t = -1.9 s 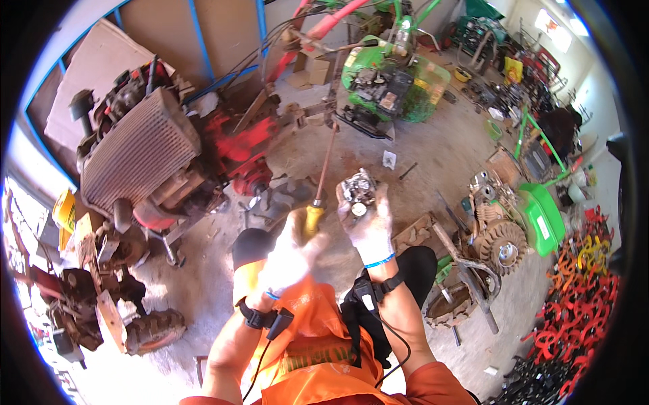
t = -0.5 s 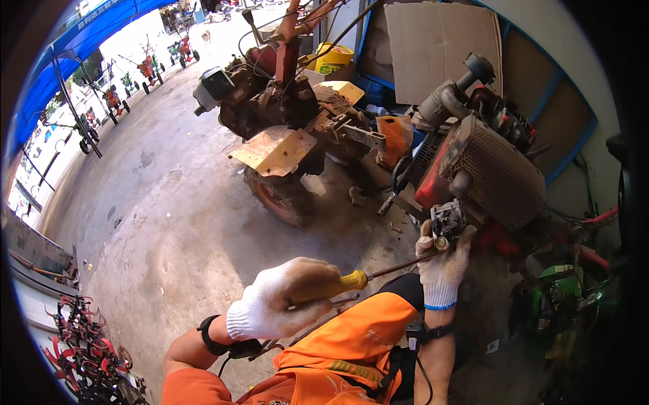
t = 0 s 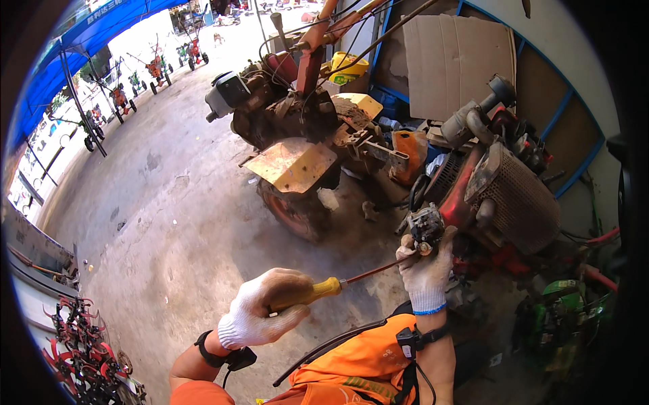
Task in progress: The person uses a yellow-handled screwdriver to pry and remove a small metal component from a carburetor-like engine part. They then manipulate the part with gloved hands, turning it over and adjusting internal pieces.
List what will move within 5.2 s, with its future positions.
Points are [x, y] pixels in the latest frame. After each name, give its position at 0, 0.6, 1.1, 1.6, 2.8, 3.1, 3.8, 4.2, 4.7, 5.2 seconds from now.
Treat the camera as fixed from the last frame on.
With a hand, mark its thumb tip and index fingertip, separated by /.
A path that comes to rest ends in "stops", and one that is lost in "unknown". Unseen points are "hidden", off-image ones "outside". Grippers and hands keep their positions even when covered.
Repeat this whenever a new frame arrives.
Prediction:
yellow-handled screwdriver: [331, 287] [316, 271] [293, 270] [283, 268] [285, 271] [286, 273] [274, 275] [273, 274] [266, 270] [280, 266]
metal carburetor: [425, 227] [399, 224] [380, 228] [375, 227] [376, 230] [380, 230] [375, 230] [374, 226] [362, 215] [370, 215]
left hand: [306, 312]/[306, 285] [291, 295]/[277, 260] [270, 288]/[247, 256] [258, 290]/[229, 260] [263, 295]/[235, 267] [268, 294]/[240, 268] [261, 297]/[233, 272] [258, 297]/[229, 272] [246, 295]/[215, 271] [259, 292]/[229, 267]
right hand: [456, 229]/[425, 221] [424, 222]/[399, 213] [403, 226]/[382, 223] [402, 225]/[379, 220] [400, 228]/[377, 223] [402, 227]/[381, 222] [398, 226]/[378, 223] [396, 222]/[376, 218] [385, 210]/[366, 204] [394, 211]/[374, 206]

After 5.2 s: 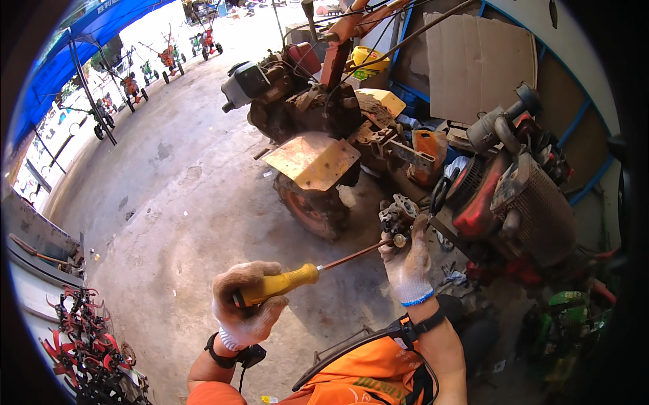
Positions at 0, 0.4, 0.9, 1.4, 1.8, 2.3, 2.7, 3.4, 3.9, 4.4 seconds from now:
yellow-handled screwdriver: [308, 273] [369, 269] [419, 262] [416, 269] [387, 274] [410, 276] [416, 283] [409, 274] stops
metal carburetor: [399, 220] [432, 228] [450, 224] [449, 230] [440, 228] [455, 232] stops
left hand: [284, 300]/[254, 275] [341, 295]/[326, 268] [391, 290]/[393, 262] [390, 298]/[402, 279] [362, 298]/[357, 272] [380, 298]/[379, 276] [387, 313]/[401, 299] [382, 303]/[390, 283] [379, 302]/[373, 277] [376, 295]/[380, 278]
right hand: [424, 216]/[402, 210] [452, 224]/[432, 217] [471, 222]/[450, 219] [471, 227]/[450, 226] [463, 222]/[439, 222] [477, 231]/[457, 227] [475, 232]/[456, 227] [474, 229]/[454, 223] stops

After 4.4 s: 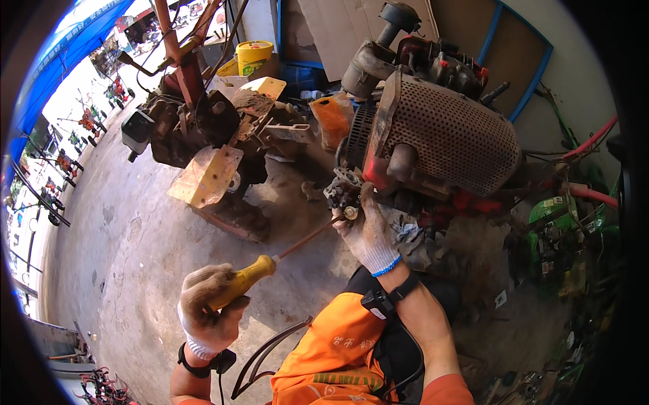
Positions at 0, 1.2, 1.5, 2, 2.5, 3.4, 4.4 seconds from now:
yellow-handled screwdriver: [265, 265] [266, 271] [270, 272] [266, 268] [266, 263] [259, 261] [238, 242]
left hand: [246, 298]/[223, 284] [251, 303]/[232, 277] [254, 305]/[243, 281] [250, 299]/[224, 266] [240, 300]/[214, 264] [222, 288]/[217, 257] [205, 250]/[204, 236]
right hand: [371, 184]/[346, 183] [369, 190]/[358, 173] [366, 190]/[359, 175] [368, 189]/[362, 175] [364, 186]/[358, 172] [356, 188]/[357, 173] [350, 192]/[347, 182]

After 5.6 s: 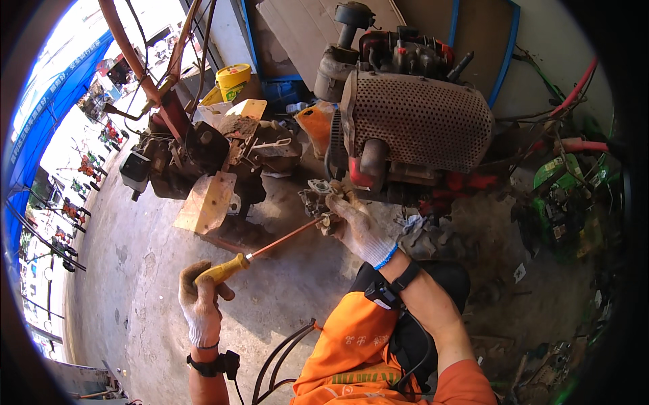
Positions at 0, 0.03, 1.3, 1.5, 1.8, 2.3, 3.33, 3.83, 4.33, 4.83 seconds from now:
yellow-handled screwdriver: [241, 261] [241, 261] [253, 267] [255, 267] [254, 264] [248, 266] [253, 268] [252, 270] [305, 251] [407, 252]
metal carburetor: [323, 204] [323, 203] [333, 203] [334, 202] [333, 201] [330, 203] [334, 204] [340, 201] [420, 216] [482, 238]
left hand: [205, 274]/[208, 266] [205, 274]/[207, 266] [230, 291]/[216, 264] [234, 295]/[215, 264] [228, 290]/[215, 264] [224, 289]/[209, 265] [227, 294]/[212, 266] [221, 295]/[205, 262] [256, 253]/[261, 231] [372, 245]/[377, 220]
right hand: [332, 198]/[330, 185] [332, 198]/[330, 185] [339, 201]/[339, 187] [339, 200]/[339, 182] [336, 208]/[337, 179] [336, 216]/[334, 184] [339, 215]/[340, 182] [343, 214]/[347, 180] [430, 228]/[441, 192] [491, 253]/[497, 230]

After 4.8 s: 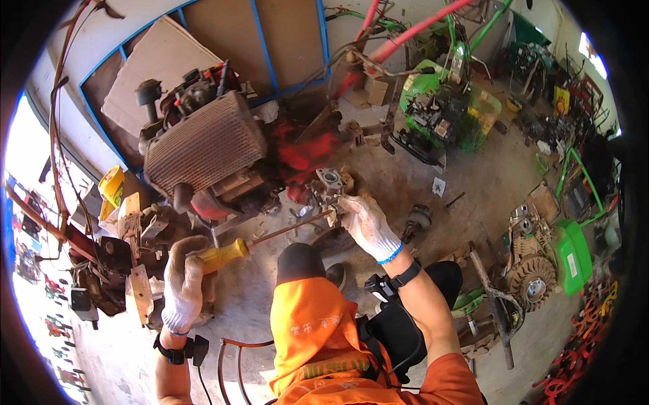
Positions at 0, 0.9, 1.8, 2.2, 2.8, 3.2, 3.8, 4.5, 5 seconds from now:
yellow-handled screwdriver: [239, 248] [364, 184] [381, 182] [382, 195] [375, 243] [371, 252] [384, 250] stops
metal carburetor: [331, 191] [427, 178] [442, 183] [444, 196] [450, 207] [451, 215] [440, 201] [442, 193] [441, 196]
left hand: [197, 258]/[199, 239] [336, 184]/[336, 165] [353, 177]/[355, 159] [354, 178]/[357, 181] [364, 251]/[366, 251] [369, 263]/[366, 264] [394, 235]/[396, 235] [433, 202]/[435, 194] [433, 205]/[435, 199]
right hand: [346, 197]/[344, 175] [438, 183]/[433, 169] [443, 190]/[448, 175] [447, 201]/[454, 190] [456, 216]/[447, 210] [458, 221]/[457, 214] [442, 209]/[448, 198] [438, 208]/[433, 201] [436, 209]/[435, 202]

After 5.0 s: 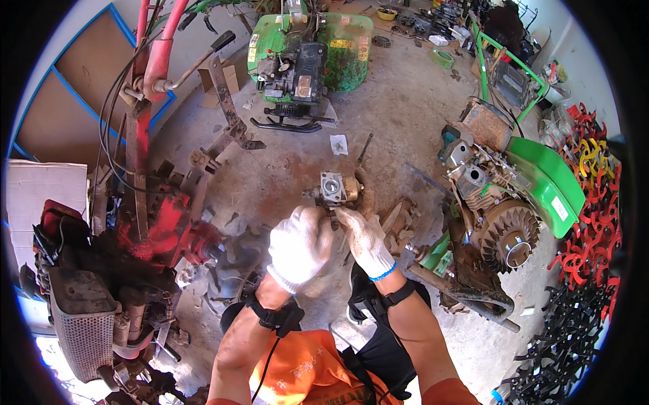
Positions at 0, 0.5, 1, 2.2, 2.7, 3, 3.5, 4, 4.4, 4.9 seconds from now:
metal carburetor: [335, 190] [334, 191] [335, 189] [329, 184] [324, 188] [326, 187] [336, 185] [344, 187] [358, 191] [356, 204]
left hand: [326, 223]/[323, 214] [318, 218]/[320, 215] [317, 217]/[320, 215] [314, 206]/[309, 198] [311, 211]/[312, 209] [309, 207]/[310, 205] [310, 201]/[317, 207] [306, 205]/[312, 206] [314, 273]/[313, 276] [303, 278]/[305, 277]
right hand: [337, 214]/[333, 200] [338, 217]/[330, 209] [341, 222]/[336, 210] [327, 205]/[349, 167] [326, 204]/[343, 172] [326, 208]/[326, 199] [336, 205]/[341, 179] [356, 201]/[346, 178] [372, 206]/[364, 182] [365, 221]/[355, 201]

